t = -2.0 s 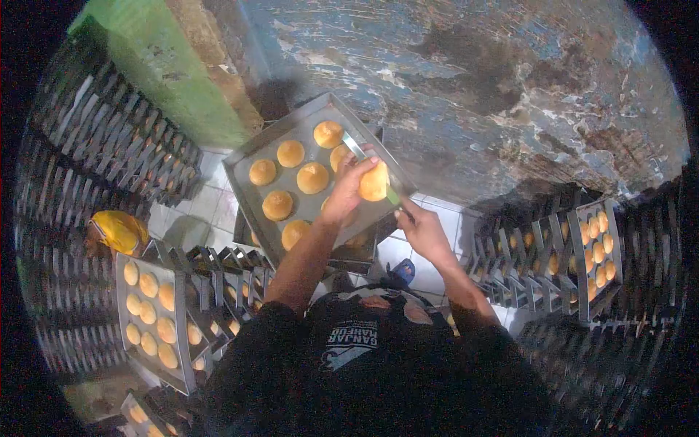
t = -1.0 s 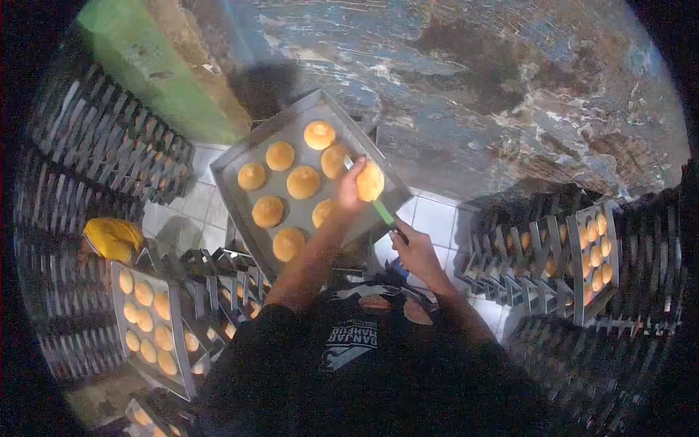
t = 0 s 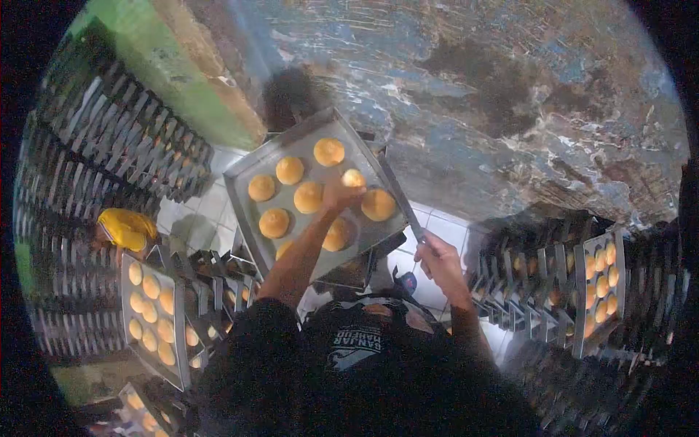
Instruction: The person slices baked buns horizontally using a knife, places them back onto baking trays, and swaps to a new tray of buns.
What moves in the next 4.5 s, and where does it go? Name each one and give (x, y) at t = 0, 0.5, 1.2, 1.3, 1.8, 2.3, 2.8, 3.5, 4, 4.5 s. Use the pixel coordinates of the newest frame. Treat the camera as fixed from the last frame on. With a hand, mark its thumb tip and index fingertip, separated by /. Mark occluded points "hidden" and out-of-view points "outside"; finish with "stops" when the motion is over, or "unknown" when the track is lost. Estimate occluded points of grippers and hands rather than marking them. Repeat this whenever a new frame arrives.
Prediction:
long knife with black handle: (406, 210) (356, 202) (367, 210) (376, 209) (381, 203) (372, 217) (366, 215) (367, 219) (413, 239) (382, 205)
round golden bun: (352, 180) (328, 184) (342, 187) (355, 198) (364, 203) (347, 202) (354, 200) (344, 184) stops
left hand: (367, 188)/(354, 172) (309, 164)/(325, 159) (331, 165)/(343, 163) (349, 175)/(357, 173) (360, 179)/(367, 176) (348, 184)/(351, 171) (353, 182)/(354, 171) (333, 161)/(339, 160) (329, 150)/(328, 151) (342, 159)/(327, 146)
right hand: (421, 248)/(418, 228) (365, 236)/(370, 216) (382, 249)/(386, 228) (386, 243)/(390, 222) (390, 230)/(391, 208) (392, 251)/(391, 232) (381, 242)/(380, 223) (377, 243)/(379, 227) (424, 276)/(423, 263) (388, 236)/(387, 220)

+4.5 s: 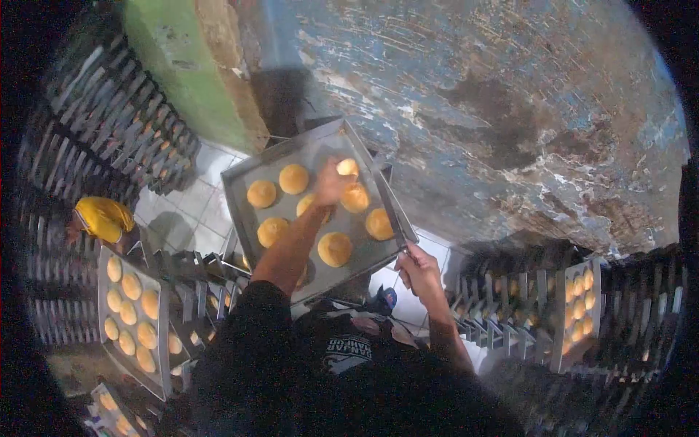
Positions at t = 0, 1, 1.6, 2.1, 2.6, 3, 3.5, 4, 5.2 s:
long knife with black handle: (396, 227) (382, 210) (377, 208) (380, 215) (379, 211) (373, 210) (365, 208) (367, 210) (350, 214)
round golden bun: (346, 169) (355, 190) (354, 190) (359, 201) (368, 204) (361, 197) (351, 180) (343, 163) (332, 158)
round golden bun: (293, 179) (293, 179) (293, 179) (293, 179) (293, 179) (293, 179) (293, 179) (293, 179) (314, 183)
left hand: (352, 174)/(338, 160) (335, 166)/(349, 168) (343, 167)/(354, 168) (358, 183)/(357, 173) (372, 187)/(366, 169) (361, 175)/(353, 162) (339, 159)/(343, 159) (331, 149)/(338, 151) (292, 169)/(306, 166)
right hand: (401, 258)/(399, 241) (391, 250)/(395, 231) (392, 247)/(396, 222) (395, 255)/(396, 231) (393, 243)/(391, 221) (386, 236)/(383, 217) (379, 239)/(378, 225) (384, 247)/(384, 232) (366, 256)/(368, 233)

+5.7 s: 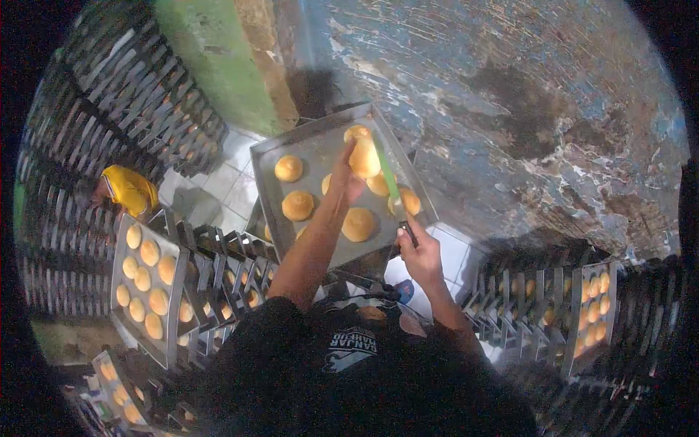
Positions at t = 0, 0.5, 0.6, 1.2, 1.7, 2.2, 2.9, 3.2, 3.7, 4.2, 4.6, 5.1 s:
long knife with black handle: (392, 188) (404, 175) (402, 175) (396, 204) (388, 197) (384, 199) (362, 175) (375, 205) (373, 194) (369, 179) (385, 188) (398, 193)
round golden bun: (364, 158) (384, 179) (382, 176) (373, 187) (374, 190) (360, 178) (359, 171) (321, 144) stops
round golden bun: (288, 168) (288, 168) (288, 168) (288, 168) (288, 168) (288, 168) (288, 168) (288, 168) (300, 174) (329, 160) (354, 161) (371, 168)
left hand: (349, 137)/(364, 136) (382, 161)/(391, 160) (377, 157)/(386, 155) (374, 174)/(377, 168) (377, 173)/(377, 175) (356, 163)/(360, 158) (338, 155)/(353, 155) (296, 133)/(303, 136) (306, 177)/(290, 161) (311, 145)/(323, 143) (338, 140)/(350, 138) (362, 152)/(370, 149)
right hand: (401, 233)/(406, 213) (413, 219)/(414, 199) (415, 219)/(415, 199) (409, 238)/(408, 221) (396, 221)/(396, 203) (397, 229)/(398, 210) (373, 206)/(374, 191) (388, 241)/(390, 228) (385, 233)/(386, 215) (385, 223)/(388, 199) (398, 237)/(402, 215) (407, 235)/(411, 212)

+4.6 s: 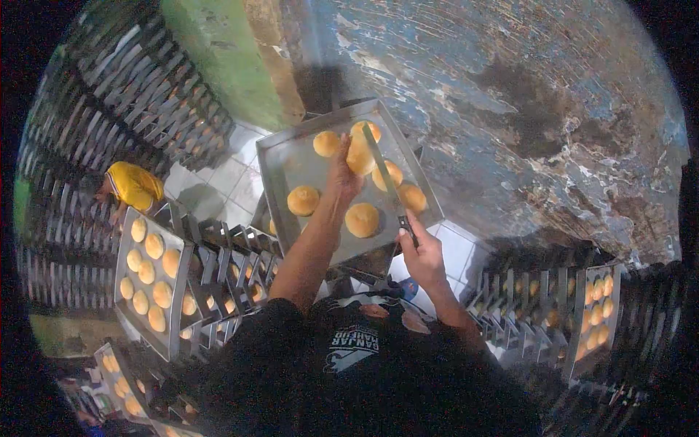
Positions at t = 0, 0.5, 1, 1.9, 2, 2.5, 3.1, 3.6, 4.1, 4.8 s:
long knife with black handle: (390, 184) (404, 189) (399, 176) (392, 201) (389, 206) (369, 204) (400, 213) (407, 207) (391, 197) (408, 197)
round golden bun: (359, 156) (377, 164) (389, 183) (376, 177) (365, 175) (356, 175) (296, 162) stops
round golden bun: (362, 220) (362, 220) (362, 220) (362, 220) (362, 220) (362, 220) (362, 220) (372, 219) (363, 187) (389, 198)
left hand: (344, 135)/(356, 133) (367, 147)/(376, 144) (390, 164)/(395, 163) (367, 155)/(378, 158) (355, 154)/(368, 158) (352, 169)/(356, 166) (298, 152)/(290, 152) (372, 225)/(359, 203) (345, 169)/(359, 168) (383, 178)/(393, 176)
right hand: (402, 233)/(407, 211) (411, 231)/(416, 209) (415, 219)/(418, 199) (406, 235)/(407, 215) (409, 247)/(409, 225) (382, 238)/(384, 220) (410, 250)/(411, 233) (420, 252)/(420, 234) (406, 244)/(411, 220) (418, 249)/(422, 227)

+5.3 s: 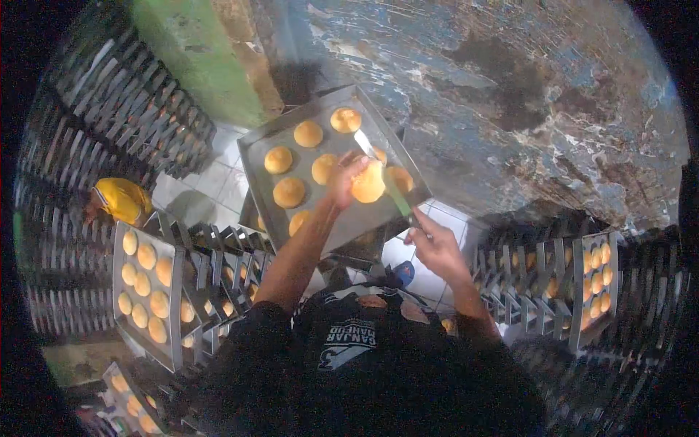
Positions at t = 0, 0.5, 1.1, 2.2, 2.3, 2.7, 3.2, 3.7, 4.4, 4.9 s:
long knife with black handle: (392, 187) (392, 206) (376, 185) (433, 212) (425, 205) (394, 188) (378, 180) (386, 184) (382, 188) (379, 194)
round golden bun: (368, 181) (357, 180) (378, 186) (365, 206) stops
round golden bun: (324, 169) (324, 169) (324, 169) (324, 169) (324, 169) (343, 172) (345, 160) (360, 166) (351, 169) (349, 174)
left hand: (364, 159)/(370, 153) (360, 158)/(363, 149) (373, 161)/(379, 161) (324, 165)/(325, 166) (318, 161)/(309, 160) (349, 177)/(334, 167) (325, 148)/(341, 144) (342, 150)/(356, 145) (342, 150)/(354, 144) (347, 158)/(354, 153)
right hand: (413, 233)/(413, 210) (412, 245)/(410, 221) (393, 223)/(394, 199) (441, 255)/(437, 243) (432, 251)/(429, 240) (412, 240)/(409, 225) (392, 228)/(395, 207) (398, 236)/(403, 214) (400, 233)/(403, 211) (400, 238)/(398, 217)

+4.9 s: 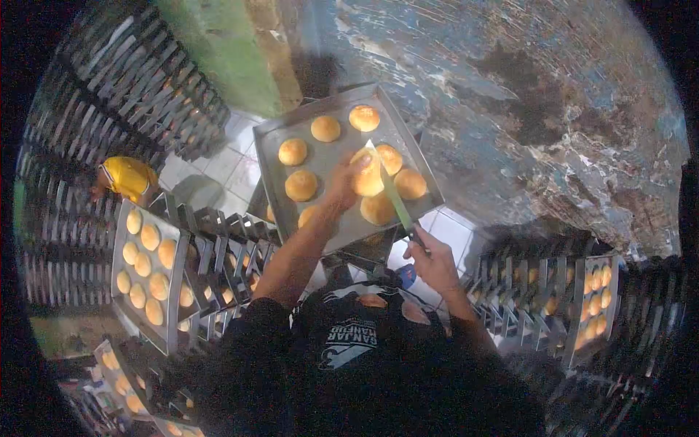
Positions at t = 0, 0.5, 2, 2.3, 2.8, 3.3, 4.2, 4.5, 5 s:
long knife with black handle: (394, 197) (391, 182) (408, 212) (384, 204) (369, 172) (388, 180) (386, 172) (390, 202) (386, 200)
round golden bun: (367, 174) (383, 179) (346, 161) stops
round golden bun: (300, 186) (300, 186) (300, 186) (306, 183) (332, 159) (357, 155) (371, 179) (350, 169) (365, 176)
left hand: (366, 157)/(372, 152) (385, 167)/(388, 162) (309, 162)/(295, 152) (312, 193)/(299, 179) (314, 149)/(327, 144) (347, 143)/(360, 141) (375, 168)/(376, 160) (352, 155)/(358, 150) (364, 163)/(365, 161)
right hand: (411, 242)/(411, 221) (406, 219)/(405, 199) (424, 251)/(420, 235) (406, 240)/(401, 224) (388, 218)/(389, 196) (401, 229)/(404, 209) (408, 221)/(403, 198) (409, 237)/(407, 220) (403, 233)/(399, 210)

